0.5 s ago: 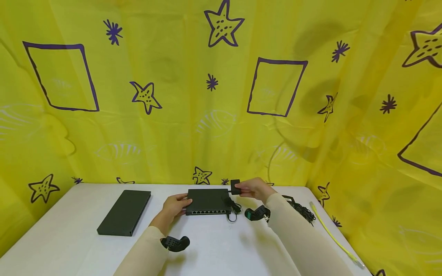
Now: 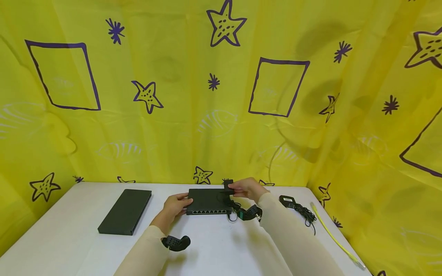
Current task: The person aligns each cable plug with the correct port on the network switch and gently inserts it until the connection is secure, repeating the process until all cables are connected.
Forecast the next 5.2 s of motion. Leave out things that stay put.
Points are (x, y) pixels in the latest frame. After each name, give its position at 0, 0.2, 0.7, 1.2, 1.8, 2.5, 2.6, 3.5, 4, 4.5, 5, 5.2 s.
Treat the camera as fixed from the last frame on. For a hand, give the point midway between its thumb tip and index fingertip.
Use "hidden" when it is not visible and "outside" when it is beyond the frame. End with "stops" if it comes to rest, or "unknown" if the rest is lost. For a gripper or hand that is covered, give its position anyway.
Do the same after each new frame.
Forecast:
black power adapter with bundled cord: (229, 189) (227, 188) (227, 185) (219, 186) (213, 188) (214, 192) (213, 192) (213, 192) (213, 194) (214, 201) stops
right hand: (233, 188) (231, 187) (230, 183) (222, 185) (217, 188) (217, 191) (217, 191) (219, 193) (219, 193) (239, 187) (266, 188) (270, 191)

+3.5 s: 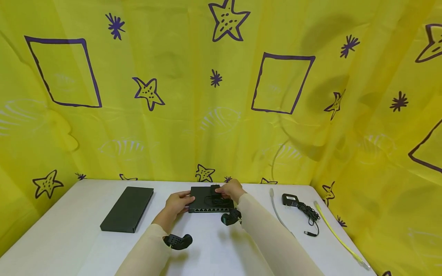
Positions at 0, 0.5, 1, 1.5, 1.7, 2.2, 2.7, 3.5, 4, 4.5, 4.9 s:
black network switch: (211, 199) (211, 199) (211, 199) (212, 202) (211, 203) (211, 207) stops
black power adapter with bundled cord: (215, 192) (215, 193) (216, 201) stops
gray ethernet cable: (280, 221) (280, 221) (280, 221) (280, 221) (280, 221) (280, 221) hidden hidden (275, 206) (272, 213) (271, 226)
left hand: (195, 196) (195, 196) (195, 196) (194, 198) (195, 199) (194, 203) stops
right hand: (222, 192) (221, 191) (241, 185) (269, 187) (273, 189) (277, 192) (275, 193) (276, 193) (274, 196) (268, 198) (264, 201)

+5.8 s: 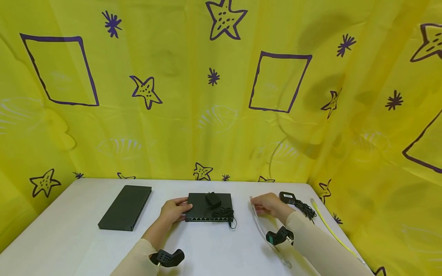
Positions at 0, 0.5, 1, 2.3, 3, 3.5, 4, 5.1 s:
gray ethernet cable: (262, 232) (262, 239) (262, 246) (254, 260) (243, 262) (233, 266) (222, 269) (212, 259)
right hand: (254, 203) (252, 209) (251, 213) (242, 224) (233, 226) (223, 233) (214, 236) (210, 229)

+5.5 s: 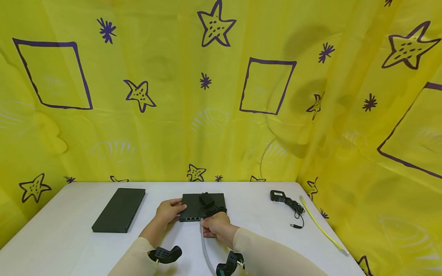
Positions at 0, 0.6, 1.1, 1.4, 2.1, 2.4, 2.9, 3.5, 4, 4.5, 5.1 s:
gray ethernet cable: (206, 256) (207, 252) (207, 248) (208, 247) (207, 245) (208, 246) (206, 246) (204, 248) stops
right hand: (204, 225) (204, 225) (204, 225) (205, 224) (204, 226) (203, 226) (203, 226) (203, 226) (211, 222) (223, 194) (232, 194)

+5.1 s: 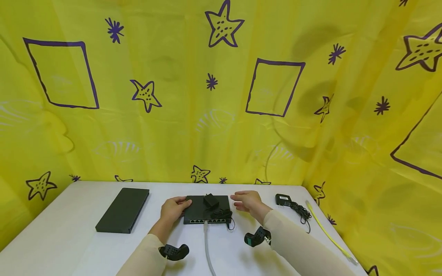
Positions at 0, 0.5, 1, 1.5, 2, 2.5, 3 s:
black network switch: (207, 210) (207, 210) (208, 210) (207, 210) (207, 209) (201, 208) (191, 206)
left hand: (190, 201) (190, 201) (191, 201) (191, 203) (190, 206) (184, 204) (174, 202)
right hand: (236, 197) (233, 202) (231, 204) (230, 205) (230, 205) (224, 204) (215, 201)

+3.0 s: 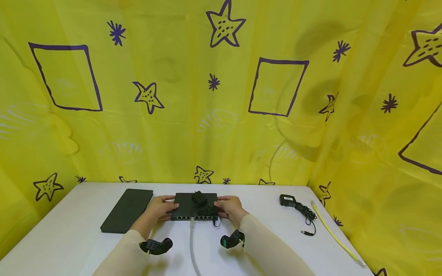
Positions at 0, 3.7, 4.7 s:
black network switch: (195, 207) (185, 202) (179, 201)
flat black network switch: (127, 210) (127, 233) (130, 244)
left hand: (178, 203) (116, 234) (120, 243)
right hand: (218, 202) (208, 199) (202, 198)

